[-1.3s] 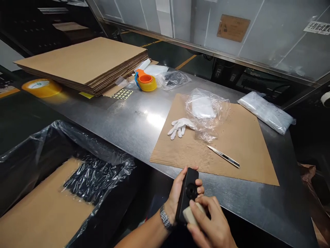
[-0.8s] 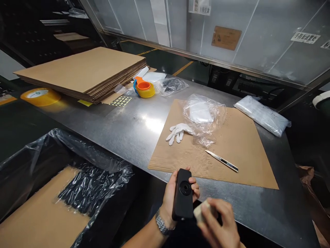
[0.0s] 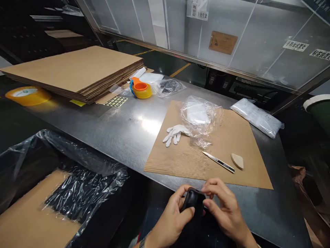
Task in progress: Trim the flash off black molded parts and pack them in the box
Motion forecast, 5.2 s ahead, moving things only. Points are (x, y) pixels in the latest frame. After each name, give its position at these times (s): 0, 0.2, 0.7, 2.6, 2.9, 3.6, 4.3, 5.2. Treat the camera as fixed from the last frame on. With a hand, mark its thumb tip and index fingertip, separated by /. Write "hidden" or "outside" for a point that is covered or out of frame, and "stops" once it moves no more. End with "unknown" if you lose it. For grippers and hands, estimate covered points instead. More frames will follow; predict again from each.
black molded plastic part: (193, 207) (192, 210) (190, 216) (169, 183) (168, 184) (167, 184) (166, 184) (161, 183)
cream utility knife: (219, 162) (219, 162) (219, 162) hidden (184, 230) (183, 229) (182, 229) (187, 222)
left hand: (200, 207)/(198, 198) (200, 211)/(200, 203) (197, 218)/(199, 209) (156, 165)/(164, 156) (156, 165)/(164, 157) (155, 167)/(162, 158) (154, 169)/(161, 158) (143, 174)/(151, 160)
right hand: (207, 199)/(203, 192) (202, 207)/(200, 201) (201, 211)/(202, 210) unknown

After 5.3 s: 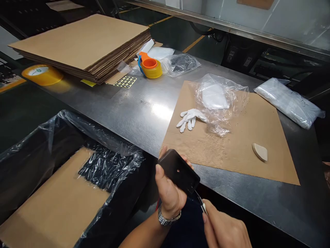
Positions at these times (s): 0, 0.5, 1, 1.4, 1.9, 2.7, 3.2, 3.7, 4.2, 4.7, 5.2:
black molded plastic part: (179, 172) (176, 173) (176, 174) (175, 175) (177, 175) (186, 174) stops
cream utility knife: (207, 215) (203, 216) (202, 217) (202, 217) (203, 216) (218, 207) (216, 211) (218, 210) (219, 211) (218, 211) (222, 206)
left hand: (157, 163)/(166, 147) (152, 169)/(161, 150) (151, 172)/(161, 152) (148, 176)/(158, 154) (155, 173)/(162, 153) (175, 154)/(182, 145) (175, 155)/(181, 145) (176, 157)/(181, 145) (176, 157)/(182, 146) (175, 158)/(182, 146) (180, 154)/(185, 147)

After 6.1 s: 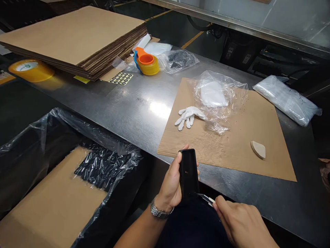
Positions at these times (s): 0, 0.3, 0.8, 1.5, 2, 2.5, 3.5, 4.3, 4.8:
black molded plastic part: (189, 174) (189, 173) (188, 172) (191, 175) (195, 175) (195, 179) (199, 180) (207, 197) (209, 201)
cream utility knife: (217, 205) (216, 205) (215, 216) (234, 155) (237, 157) stops
left hand: (181, 154)/(187, 146) (181, 153)/(186, 145) (180, 155)/(182, 144) (184, 152)/(196, 156) (187, 153)/(202, 162) (187, 155)/(194, 148) (192, 157)/(206, 165) (203, 168)/(215, 166) (204, 171)/(220, 195)
right hand: (218, 204)/(223, 217) (219, 204)/(221, 214) (207, 203)/(208, 222) (227, 167)/(224, 157) (216, 207)/(210, 206) (205, 198)/(210, 208) (211, 195)/(210, 200) (206, 184)/(208, 191) (210, 180)/(207, 170)

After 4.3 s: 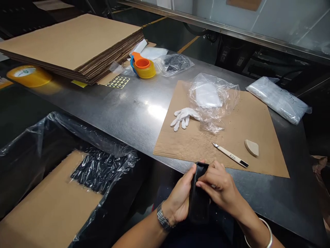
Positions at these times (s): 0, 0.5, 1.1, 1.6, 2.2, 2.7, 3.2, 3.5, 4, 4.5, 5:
black molded plastic part: (200, 194) (201, 197) (202, 204) (202, 206) (200, 200) (199, 196) (197, 187) (196, 185) (195, 176) (202, 172) (217, 168)
left hand: (197, 166)/(208, 164) (198, 170)/(212, 191) (200, 173)/(218, 200) (201, 175)/(218, 202) (198, 172)/(205, 167) (195, 168)/(201, 162) (193, 163)/(207, 166) (192, 162)/(205, 173) (191, 155)/(206, 164) (202, 158)/(206, 147) (206, 179)/(211, 165)
right hand: (198, 181)/(201, 188) (203, 177)/(199, 167) (206, 175)/(203, 175) (206, 174)/(203, 176) (211, 172)/(211, 186) (203, 190)/(202, 173) (202, 192)/(201, 171) (208, 173)/(201, 176) (217, 167)/(214, 174) (204, 176)/(207, 159) (220, 168)/(216, 159)

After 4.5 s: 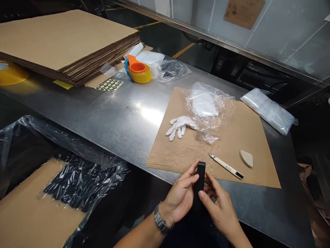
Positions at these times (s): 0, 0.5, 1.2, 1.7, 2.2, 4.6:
black molded plastic part: (199, 189) (214, 183) (214, 187) (214, 187) (213, 189) (203, 160)
left hand: (200, 174)/(203, 160) (204, 199)/(208, 181) (204, 200)/(211, 189) (205, 198)/(212, 191) (204, 200)/(210, 194) unknown
right hand: (201, 193)/(204, 173) (218, 185)/(213, 173) (216, 188)/(213, 181) (214, 191)/(213, 182) (212, 193)/(213, 184) (214, 107)/(212, 110)

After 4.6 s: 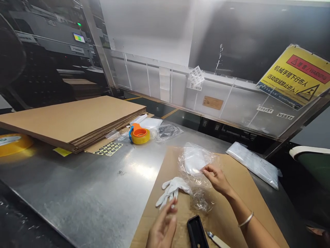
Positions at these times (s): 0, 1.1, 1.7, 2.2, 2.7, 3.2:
black molded plastic part: (197, 234) (197, 234) (197, 234) (197, 234) (199, 239) outside
small clear plastic bag: (200, 169) (196, 221) (199, 233) (194, 238) (160, 230) (159, 241)
right hand: (203, 170)/(202, 173) (202, 246)/(202, 217) (195, 235)/(203, 246) (200, 223)/(205, 234) (200, 245)/(198, 242) outside

